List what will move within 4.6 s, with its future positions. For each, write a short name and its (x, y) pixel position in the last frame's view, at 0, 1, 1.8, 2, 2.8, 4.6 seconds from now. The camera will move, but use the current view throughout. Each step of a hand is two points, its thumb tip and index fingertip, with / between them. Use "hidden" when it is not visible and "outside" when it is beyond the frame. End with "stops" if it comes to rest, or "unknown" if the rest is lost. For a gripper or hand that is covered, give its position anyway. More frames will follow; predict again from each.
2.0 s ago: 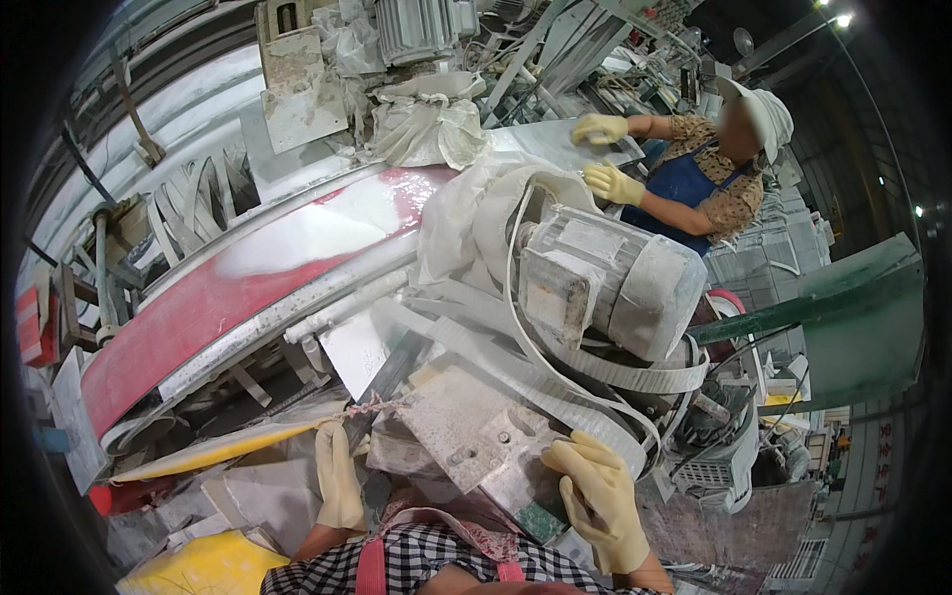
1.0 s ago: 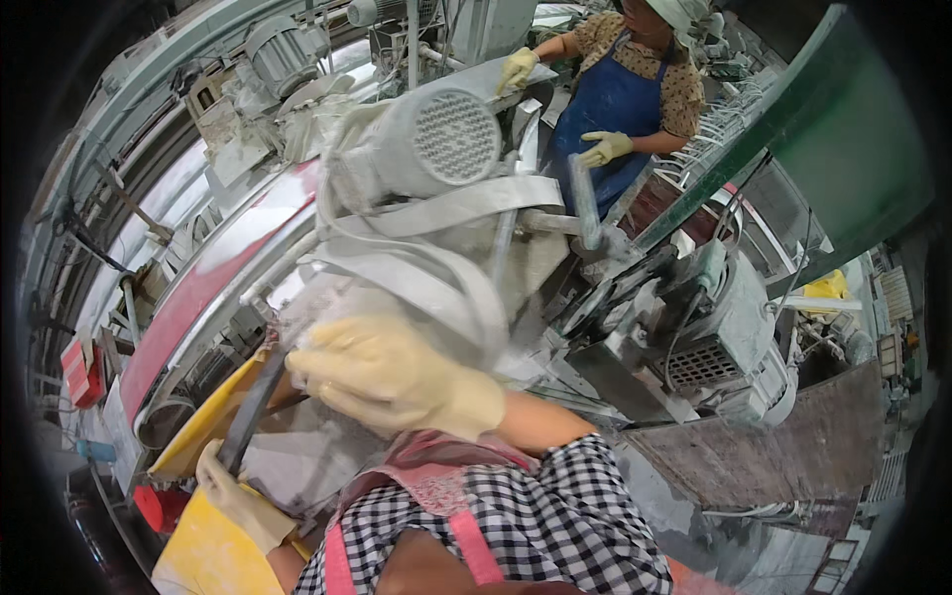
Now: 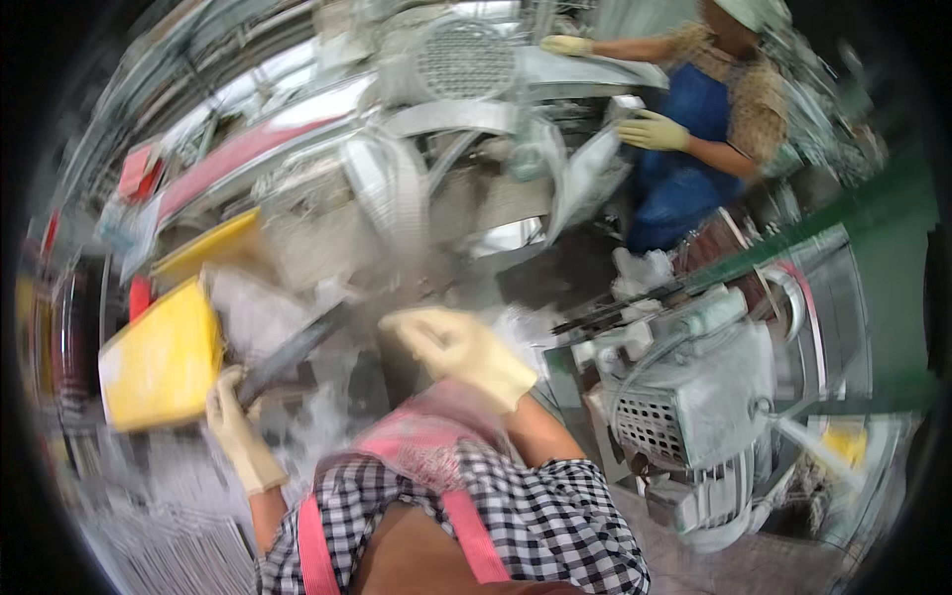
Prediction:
dark gray metal pipe: (293, 353) (259, 453) (186, 513) (149, 511) (92, 402) (151, 175)
left hand: (224, 379)/(236, 375) (235, 467)/(241, 462) (204, 541)/(213, 525) (166, 530)/(171, 518) (99, 430)/(100, 429) (141, 188)/(144, 193)
right hand: (403, 333)/(393, 323) (394, 349)/(399, 356) (160, 462)/(171, 466) (134, 456)/(144, 458) (84, 366)/(88, 369) (134, 154)/(136, 160)

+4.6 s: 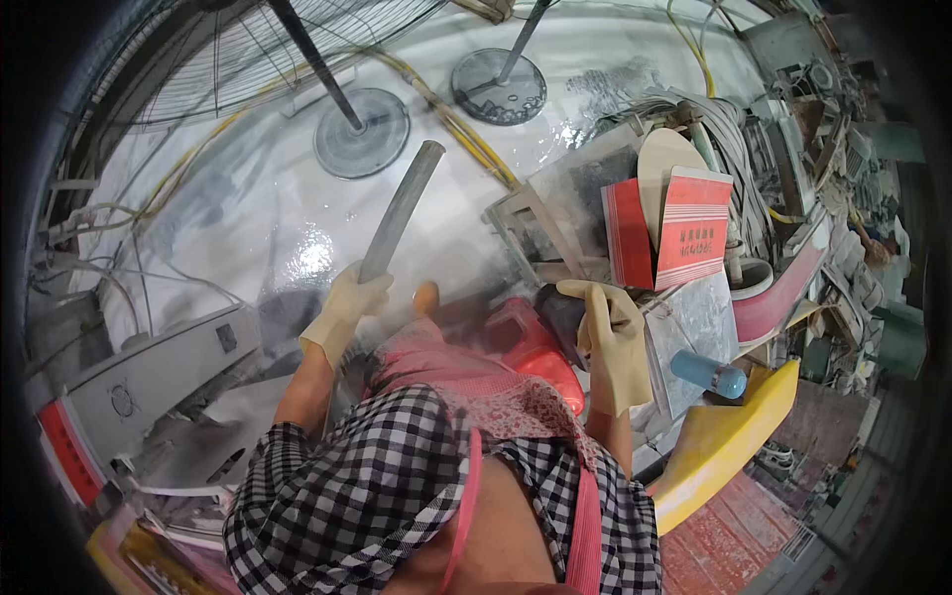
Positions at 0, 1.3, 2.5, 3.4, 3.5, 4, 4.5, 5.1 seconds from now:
dark gray metal pipe: (396, 220) (637, 50) (775, 97) (774, 98) (773, 96) (784, 102) (766, 103) (766, 101)
left hand: (390, 275)/(384, 273) (629, 65)/(622, 68) (758, 55)/(758, 57) (787, 98)/(790, 106) (784, 94)/(786, 104) (772, 101)/(767, 105) (747, 100)/(745, 104) (746, 101)/(742, 101)
right hand: (595, 288)/(573, 293) (707, 110)/(699, 103) (769, 91)/(767, 103) (775, 93)/(775, 106) (775, 89)/(775, 104) (787, 94)/(786, 105) (786, 91)/(780, 103) (786, 88)/(787, 99)

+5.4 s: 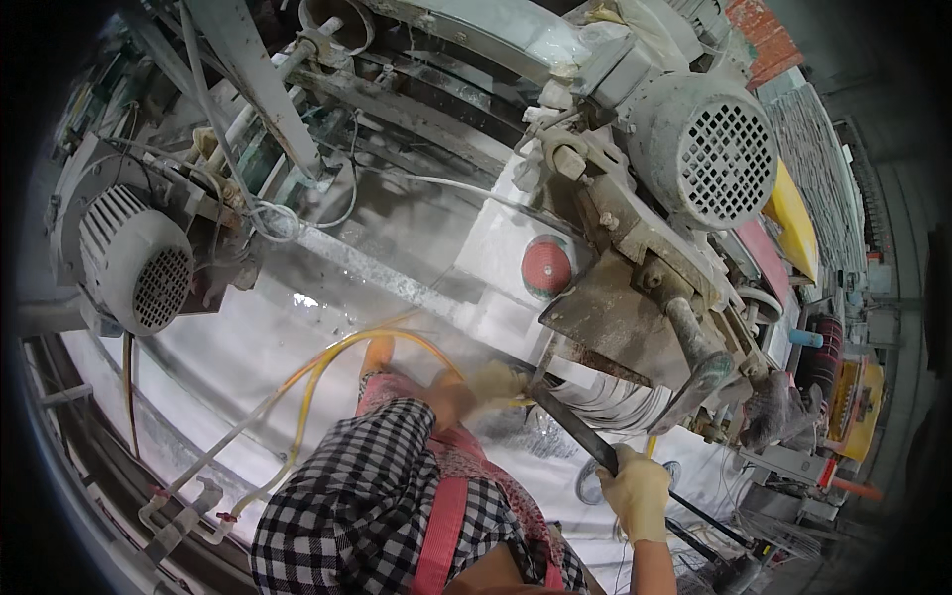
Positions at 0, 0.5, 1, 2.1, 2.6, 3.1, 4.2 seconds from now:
dark gray metal pipe: (577, 428) (578, 424) (559, 418) (509, 376) (486, 374) (472, 366) (457, 344)
left hand: (523, 389)/(518, 382) (526, 389)/(523, 391) (548, 387)/(535, 390) (472, 414)/(474, 411) (420, 382)/(417, 378) (338, 364)/(340, 361) (329, 304)/(338, 304)
right hand: (601, 470)/(618, 461) (620, 446)/(642, 435) (567, 425)/(588, 423) (419, 375)/(434, 371) (399, 345)/(409, 333) (420, 354)/(418, 343) (416, 342)/(438, 302)

